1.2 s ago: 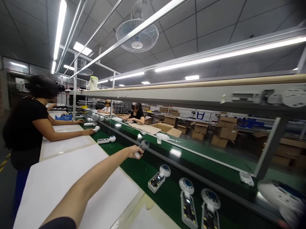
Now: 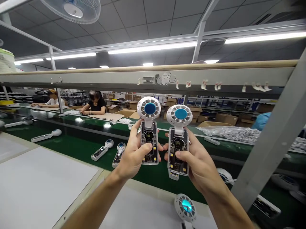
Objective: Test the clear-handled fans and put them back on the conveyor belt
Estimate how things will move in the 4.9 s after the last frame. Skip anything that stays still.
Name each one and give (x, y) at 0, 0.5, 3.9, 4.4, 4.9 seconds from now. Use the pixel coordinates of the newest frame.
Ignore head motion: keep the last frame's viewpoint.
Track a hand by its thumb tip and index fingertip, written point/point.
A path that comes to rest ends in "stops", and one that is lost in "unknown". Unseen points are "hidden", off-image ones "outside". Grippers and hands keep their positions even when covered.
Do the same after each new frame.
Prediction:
clear-handled white fan: (149, 131) (148, 131) (59, 138) stops
clear-handled white fan: (179, 140) (181, 140) (79, 151) stops
clear-handled white fan: hidden hidden hidden (114, 125) (153, 128)
clear-handled white fan: hidden hidden hidden (158, 133) (182, 134)

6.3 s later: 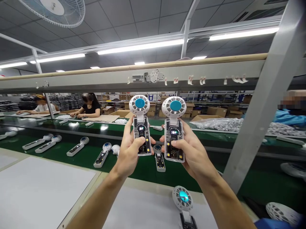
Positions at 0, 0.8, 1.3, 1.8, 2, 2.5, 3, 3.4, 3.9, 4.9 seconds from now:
clear-handled white fan: (141, 125) (138, 125) (96, 132) (84, 144) (105, 156) (86, 154) stops
clear-handled white fan: hidden hidden (157, 140) (156, 143) (143, 160) (123, 159) stops
clear-handled white fan: (116, 151) (116, 151) (116, 151) (116, 151) (116, 151) (80, 146) (82, 146) (76, 132) hidden (128, 124)
clear-handled white fan: (159, 157) (159, 157) (159, 157) (159, 157) (159, 157) (115, 151) (113, 147) (133, 133) hidden (153, 129)
left hand: (147, 135)/(135, 116) (144, 134)/(135, 116) (116, 125)/(110, 127) (123, 135)/(119, 131) (123, 145)/(121, 145) (97, 147)/(93, 145) (98, 148)/(95, 149) (107, 133)/(113, 132) (159, 138)/(156, 126) (150, 137)/(144, 120)

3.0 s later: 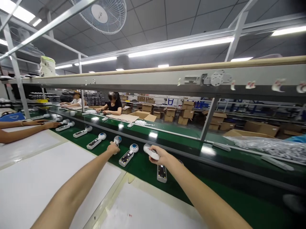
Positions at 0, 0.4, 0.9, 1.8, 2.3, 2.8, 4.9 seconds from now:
clear-handled white fan: (116, 144) (145, 133) (246, 144) (207, 137) (206, 139) (196, 135) (137, 162)
clear-handled white fan: (151, 152) (216, 148) outside (272, 156) (296, 159) (294, 158) (157, 172)
clear-handled white fan: (204, 182) (204, 182) (204, 182) (204, 182) (204, 182) (204, 182) (114, 146)
left hand: (122, 147)/(119, 146) (142, 136)/(146, 135) (234, 159)/(218, 141) (216, 155)/(196, 130) (223, 158)/(194, 128) (218, 153)/(192, 128) (125, 147)/(120, 143)
right hand: (149, 146)/(148, 148) (209, 147)/(197, 140) (273, 170)/(263, 130) (240, 166)/(233, 135) (251, 165)/(240, 135) (251, 165)/(242, 134) unknown

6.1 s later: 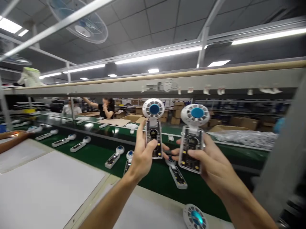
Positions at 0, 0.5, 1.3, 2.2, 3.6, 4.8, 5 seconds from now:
clear-handled white fan: (153, 129) (150, 127) (155, 130) (153, 130) (130, 135) (114, 159) (114, 159)
clear-handled white fan: (193, 138) (186, 138) (184, 140) (186, 140) (224, 163) (137, 169) (137, 169)
clear-handled white fan: hidden hidden hidden hidden (156, 169) (141, 161) (138, 162)
left hand: (157, 137)/(148, 120) (155, 137)/(143, 116) (159, 143)/(147, 119) (158, 141)/(144, 119) (141, 135)/(138, 132) (119, 147)/(117, 148) (119, 146)/(119, 147)
right hand: (184, 145)/(186, 132) (180, 150)/(182, 131) (180, 155)/(180, 129) (182, 151)/(181, 130) (193, 150)/(195, 148) (137, 168)/(140, 164) (134, 162)/(136, 165)

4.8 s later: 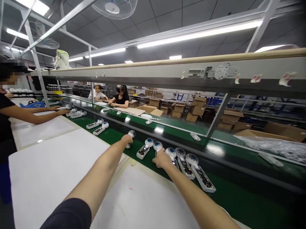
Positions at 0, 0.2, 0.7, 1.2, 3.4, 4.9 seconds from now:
clear-handled white fan: (130, 138) (132, 136) (173, 117) (182, 121) (178, 118) (128, 137)
clear-handled white fan: (158, 153) (156, 153) (216, 138) (232, 138) (203, 154) (138, 142)
left hand: (137, 135)/(135, 136) (138, 134)/(137, 136) (180, 129)/(177, 117) (196, 136)/(184, 113) (191, 131)/(175, 107) (149, 140)/(144, 137)
right hand: (154, 157)/(157, 155) (153, 152)/(154, 155) (206, 146)/(202, 138) (218, 150)/(214, 135) (190, 146)/(191, 146) (215, 150)/(213, 150)

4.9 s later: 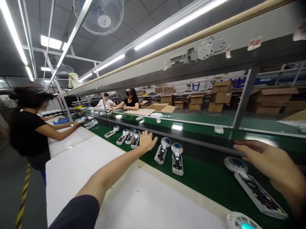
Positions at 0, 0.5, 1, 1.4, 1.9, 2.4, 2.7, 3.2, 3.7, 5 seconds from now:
clear-handled white fan: (130, 136) (128, 134) (126, 131) (171, 129) (179, 122) (152, 125) (160, 122) (180, 123) (181, 123) (175, 121)
clear-handled white fan: (136, 139) (132, 134) (129, 129) (182, 126) (257, 138) (231, 135) (219, 133) (238, 130) (234, 131) (236, 133)

